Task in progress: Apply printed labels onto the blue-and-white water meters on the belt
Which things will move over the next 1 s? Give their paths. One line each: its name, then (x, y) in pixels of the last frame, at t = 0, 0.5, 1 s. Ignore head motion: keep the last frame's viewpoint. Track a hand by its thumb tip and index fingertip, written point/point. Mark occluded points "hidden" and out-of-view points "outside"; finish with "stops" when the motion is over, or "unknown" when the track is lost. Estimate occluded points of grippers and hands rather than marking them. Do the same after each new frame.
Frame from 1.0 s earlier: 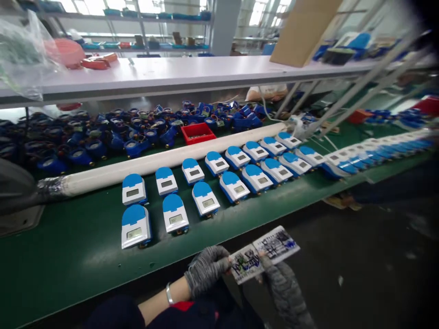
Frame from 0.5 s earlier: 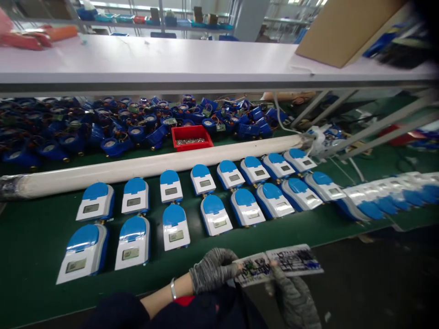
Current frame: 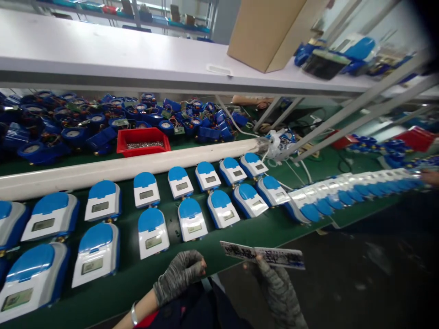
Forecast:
printed label cards: (263, 255) (342, 240) (337, 187)
left hand: (206, 263)/(204, 270) (305, 253)/(299, 260) (318, 230)/(308, 232)
right hand: (261, 265)/(260, 257) (337, 246)/(334, 240) (329, 189)/(324, 186)

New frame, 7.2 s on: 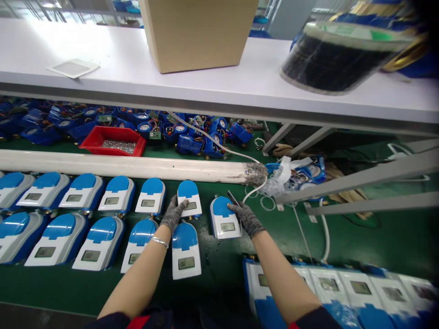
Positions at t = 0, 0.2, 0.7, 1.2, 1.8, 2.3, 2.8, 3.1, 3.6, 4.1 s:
printed label cards: (233, 199) (233, 192) (234, 187) (244, 207) (283, 251) outside (311, 262) (279, 262) (313, 266) (332, 260)
blue-and-white water meter: (224, 218) (223, 210) (223, 201) stops
left hand: (188, 200)/(180, 193) (185, 197)/(179, 191) (183, 201)/(176, 196) (181, 247)/(174, 233) (182, 259)/(169, 237) outside outside outside/(313, 308) (315, 297)/(313, 294) outside/(348, 314)
right hand: (229, 205)/(229, 205) (227, 197)/(229, 197) (228, 189)/(230, 190) (241, 209)/(241, 211) unknown

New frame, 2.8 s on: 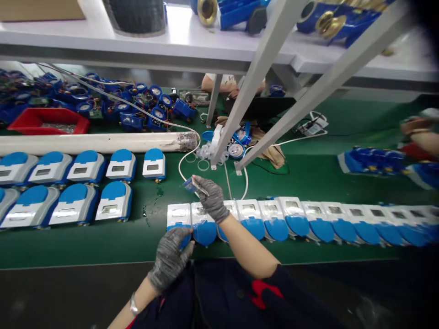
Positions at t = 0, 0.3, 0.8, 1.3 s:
printed label cards: (195, 186) (185, 196) (206, 193) (221, 188)
left hand: (193, 243)/(193, 232) (203, 235)/(205, 222) (192, 207)/(196, 206) (228, 237)/(229, 221)
right hand: (195, 190)/(189, 180) (182, 203)/(180, 203) (203, 197)/(201, 193) (219, 193)/(216, 190)

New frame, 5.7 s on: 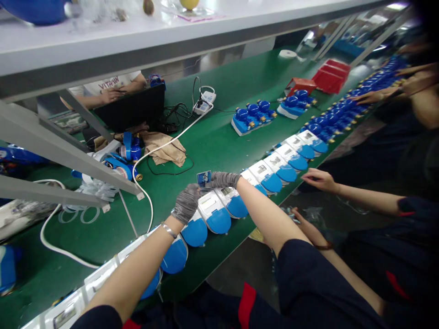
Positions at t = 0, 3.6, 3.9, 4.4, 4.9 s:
left hand: (194, 191)/(197, 188) outside outside outside outside

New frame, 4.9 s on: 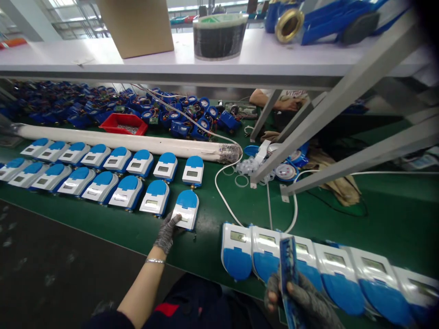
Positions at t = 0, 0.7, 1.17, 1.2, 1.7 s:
printed label cards: hidden (342, 319) (273, 261) (269, 260) hidden
blue-and-white water meter: (237, 250) (237, 250) (234, 256) (233, 257) (222, 286)
left hand: (181, 215)/(178, 211) (184, 217)/(175, 210) (238, 256)/(237, 230) (235, 259)/(233, 231) (217, 298)/(211, 270)

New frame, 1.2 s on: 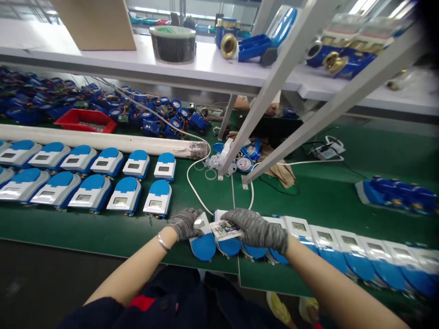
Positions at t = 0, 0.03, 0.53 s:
blue-and-white water meter: (202, 238) (201, 238) (192, 266)
left hand: (203, 234)/(203, 213) (200, 237)/(200, 215) (186, 273)/(181, 252)

